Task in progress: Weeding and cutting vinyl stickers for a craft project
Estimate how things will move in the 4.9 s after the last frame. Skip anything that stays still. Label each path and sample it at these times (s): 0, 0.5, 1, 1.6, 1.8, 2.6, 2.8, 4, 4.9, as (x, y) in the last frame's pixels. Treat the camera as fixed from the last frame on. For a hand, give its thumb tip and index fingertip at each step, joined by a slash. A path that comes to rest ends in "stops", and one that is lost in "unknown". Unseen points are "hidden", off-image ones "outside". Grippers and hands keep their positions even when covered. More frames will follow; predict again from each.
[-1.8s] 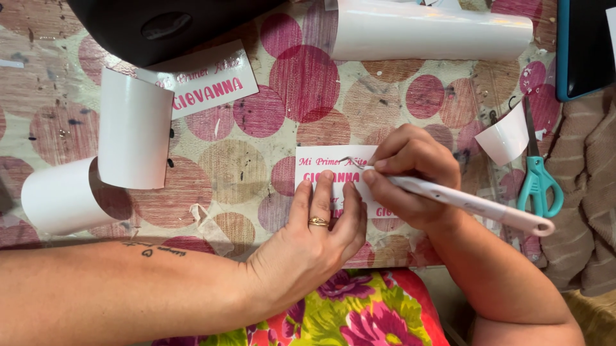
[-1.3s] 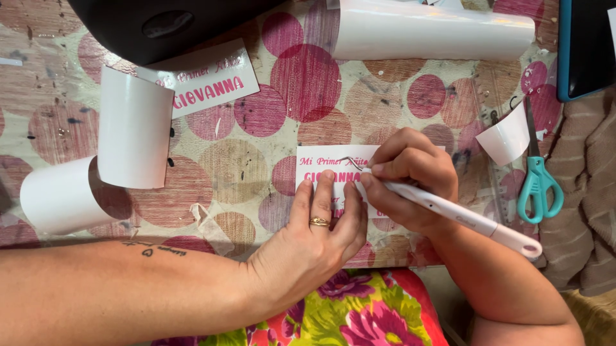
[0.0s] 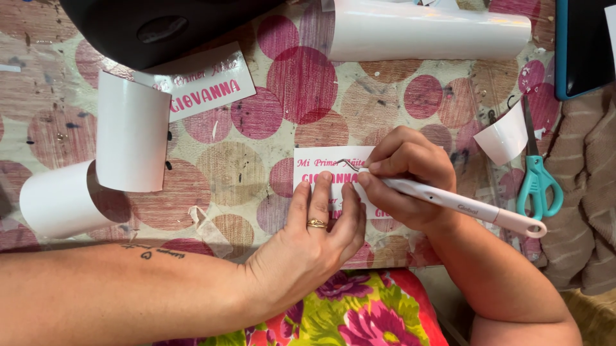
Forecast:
white weeding hook tool: (447, 198) (446, 194) (481, 168) (454, 195) (448, 193) stops
white sheet with four pink name decals: (369, 184) (368, 184) (369, 182) (353, 180) stops
left hand: (344, 236)/(364, 201) (342, 236)/(364, 202) (339, 238)/(364, 207) (334, 233)/(356, 191) stops
right hand: (360, 176)/(381, 178) (358, 180)/(379, 181) (399, 134)/(419, 139) (369, 174)/(394, 173) (364, 172)/(390, 172) stops

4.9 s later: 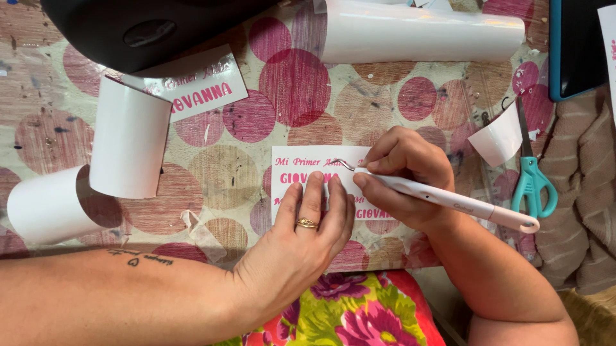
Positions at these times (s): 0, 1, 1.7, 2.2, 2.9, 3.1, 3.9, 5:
white weeding hook tool: (439, 195) (436, 202) (445, 193) (451, 180) (446, 200) (442, 204) (446, 202) (440, 211)
right hand: (355, 175)/(380, 176) (353, 180)/(378, 180) (357, 182)/(381, 181) (376, 149)/(400, 150) (364, 175)/(391, 177) stops

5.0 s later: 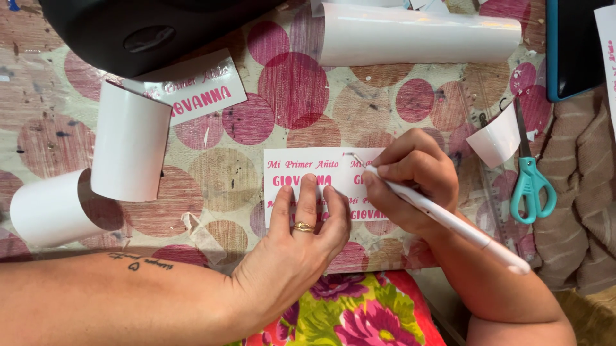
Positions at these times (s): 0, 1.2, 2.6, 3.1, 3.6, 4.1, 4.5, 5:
white weeding hook tool: (437, 212) (405, 218) (388, 210) (388, 210) (388, 212) (388, 213) (390, 215) (394, 206)
left hand: (321, 235)/(343, 198) (328, 254)/(337, 213) stops
right hand: (363, 178)/(387, 180) (321, 208)/(339, 200) (310, 194)/(331, 194) (309, 194)/(331, 193) (309, 195)/(329, 193) (308, 196)/(329, 195) (311, 199)/(336, 200) (316, 198)/(338, 195)

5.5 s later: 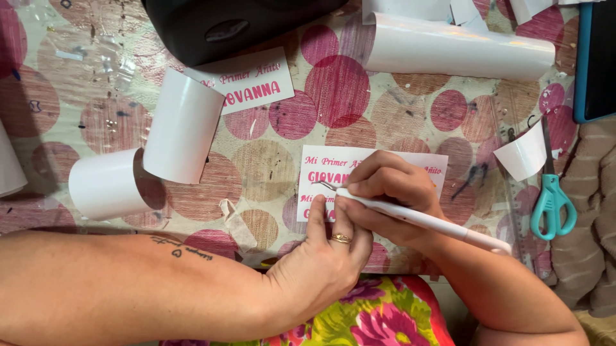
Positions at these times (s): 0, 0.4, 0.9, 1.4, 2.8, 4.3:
white weeding hook tool: (412, 216) (395, 212) (423, 172) (436, 189) (427, 209) (398, 206)
right hand: (345, 205)/(356, 197) (329, 199)/(345, 194) (368, 166)/(374, 152) (372, 174)/(392, 163) (356, 194)/(382, 193) (335, 199)/(349, 191)

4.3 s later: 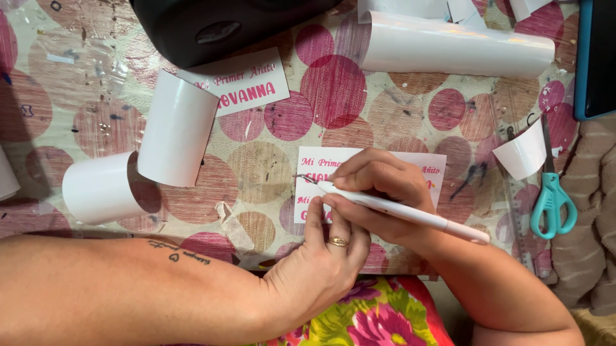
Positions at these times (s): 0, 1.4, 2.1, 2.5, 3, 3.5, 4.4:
white weeding hook tool: (395, 209) (444, 213) (438, 216) (441, 212) stops
left hand: (351, 254)/(360, 216) (351, 252)/(373, 214) stops
right hand: (331, 201)/(345, 193) (370, 194)/(392, 193) stops

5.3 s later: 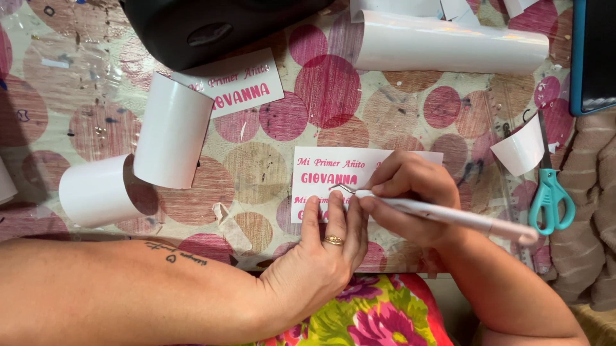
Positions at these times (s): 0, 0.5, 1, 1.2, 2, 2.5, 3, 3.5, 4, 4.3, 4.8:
white weeding hook tool: (437, 212) (455, 169) (457, 201) (454, 207) (453, 210) (455, 209) (456, 209) (458, 209) (489, 167) (476, 190) (499, 159)
white sheet with four pink name decals: (366, 186) (366, 186) (359, 187) (359, 187) (359, 187) (359, 188) (359, 188) (360, 187) (357, 188) (341, 187) (339, 187)
right hand: (362, 202)/(384, 199) (397, 150)/(409, 149) (387, 183)/(411, 161) (376, 190)/(402, 189) (376, 194)/(404, 194) (377, 196)/(405, 197) (379, 193)/(404, 194) (378, 197)/(409, 198) (416, 143)/(439, 157) (427, 139)/(453, 146) (425, 143)/(453, 147)

